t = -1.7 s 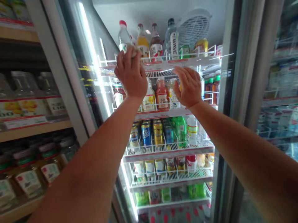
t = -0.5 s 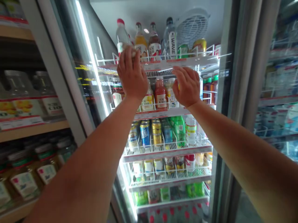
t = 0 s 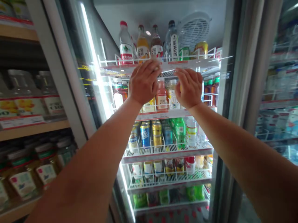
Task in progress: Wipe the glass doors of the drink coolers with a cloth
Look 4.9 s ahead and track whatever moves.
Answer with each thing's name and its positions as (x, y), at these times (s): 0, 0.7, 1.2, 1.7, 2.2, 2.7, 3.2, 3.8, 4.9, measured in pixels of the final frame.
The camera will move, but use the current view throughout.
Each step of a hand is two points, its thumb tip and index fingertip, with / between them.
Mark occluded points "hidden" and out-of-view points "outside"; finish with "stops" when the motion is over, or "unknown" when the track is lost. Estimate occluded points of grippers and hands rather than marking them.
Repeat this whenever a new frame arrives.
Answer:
crumpled beige cloth: (156, 63) (157, 64) (154, 63) (145, 60) (161, 70) (142, 61) (158, 72) (150, 68) (145, 61)
left hand: (156, 78)/(163, 68) (156, 79)/(163, 67) (153, 78)/(160, 68) (150, 76)/(155, 63) (161, 87)/(167, 77) (150, 77)/(155, 67) (156, 86)/(164, 78) (154, 83)/(161, 71) (152, 80)/(155, 66)
right hand: (179, 84)/(172, 72) (179, 85)/(172, 76) (179, 84)/(172, 76) (179, 85)/(172, 76) (179, 85)/(172, 76) (179, 86)/(172, 76) (179, 85)/(172, 77) (179, 86)/(173, 77) (182, 87)/(182, 69)

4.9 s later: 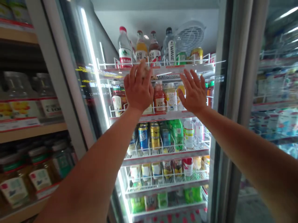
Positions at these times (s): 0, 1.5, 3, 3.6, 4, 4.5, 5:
crumpled beige cloth: (143, 65) (155, 74) (128, 53) (160, 59) (178, 62) (133, 53) (115, 55)
left hand: (150, 83)/(154, 70) (155, 87)/(158, 75) (139, 69)/(135, 54) (161, 78)/(167, 62) (174, 79)/(183, 64) (142, 74)/(138, 56) (127, 73)/(120, 56)

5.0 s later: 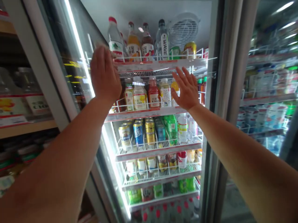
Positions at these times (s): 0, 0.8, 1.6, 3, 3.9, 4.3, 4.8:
crumpled beige cloth: (102, 48) (162, 71) (115, 40) (168, 66) (97, 43) (99, 54) (148, 42)
left hand: (116, 67)/(108, 49) (158, 85)/(166, 70) (123, 58)/(119, 40) (165, 83)/(172, 70) (111, 61)/(105, 45) (113, 71)/(106, 50) (160, 64)/(159, 45)

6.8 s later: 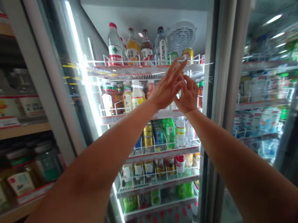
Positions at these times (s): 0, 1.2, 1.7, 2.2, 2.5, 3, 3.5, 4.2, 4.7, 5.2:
crumpled beige cloth: (182, 79) (168, 86) (175, 82) (175, 86) (176, 86) (176, 85) (180, 83) (177, 95) (169, 101) (173, 93)
left hand: (184, 82)/(185, 63) (154, 78)/(152, 59) (154, 78)/(152, 59) (155, 77)/(151, 59) (155, 77)/(153, 59) (155, 77)/(152, 59) (154, 79)/(151, 59) stops
right hand: (174, 89)/(178, 74) (173, 94)/(171, 79) (179, 88)/(178, 75) (177, 91)/(178, 83) (178, 91)/(179, 81) (178, 90)/(178, 80) (183, 83)/(181, 77) (177, 100)/(170, 95) (172, 108)/(164, 97) (176, 97)/(167, 90)

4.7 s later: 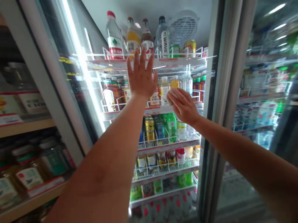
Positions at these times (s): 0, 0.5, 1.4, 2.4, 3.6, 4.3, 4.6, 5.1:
crumpled beige cloth: (173, 95) (176, 88) (184, 64) (181, 73) (180, 77) (177, 80) (183, 75) (182, 76)
right hand: (175, 102)/(168, 91) (180, 92)/(171, 84) (186, 70)/(181, 59) (182, 81)/(176, 70) (180, 84)/(174, 74) (179, 87)/(173, 76) (184, 81)/(178, 71) (183, 82)/(178, 72)

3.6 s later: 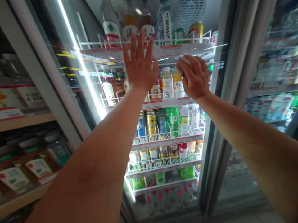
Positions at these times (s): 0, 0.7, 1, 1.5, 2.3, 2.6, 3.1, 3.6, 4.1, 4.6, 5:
crumpled beige cloth: (183, 65) (180, 69) (187, 63) (185, 64) (192, 61) (196, 56) (174, 53) (170, 58) (182, 53) (166, 68) (171, 64)
right hand: (183, 74)/(177, 62) (182, 77)/(175, 65) (188, 70)/(181, 59) (187, 72)/(181, 60) (194, 68)/(188, 56) (197, 62)/(193, 48) (178, 60)/(170, 45) (175, 65)/(168, 53) (185, 60)/(181, 45) (173, 73)/(165, 61) (176, 71)/(169, 58)

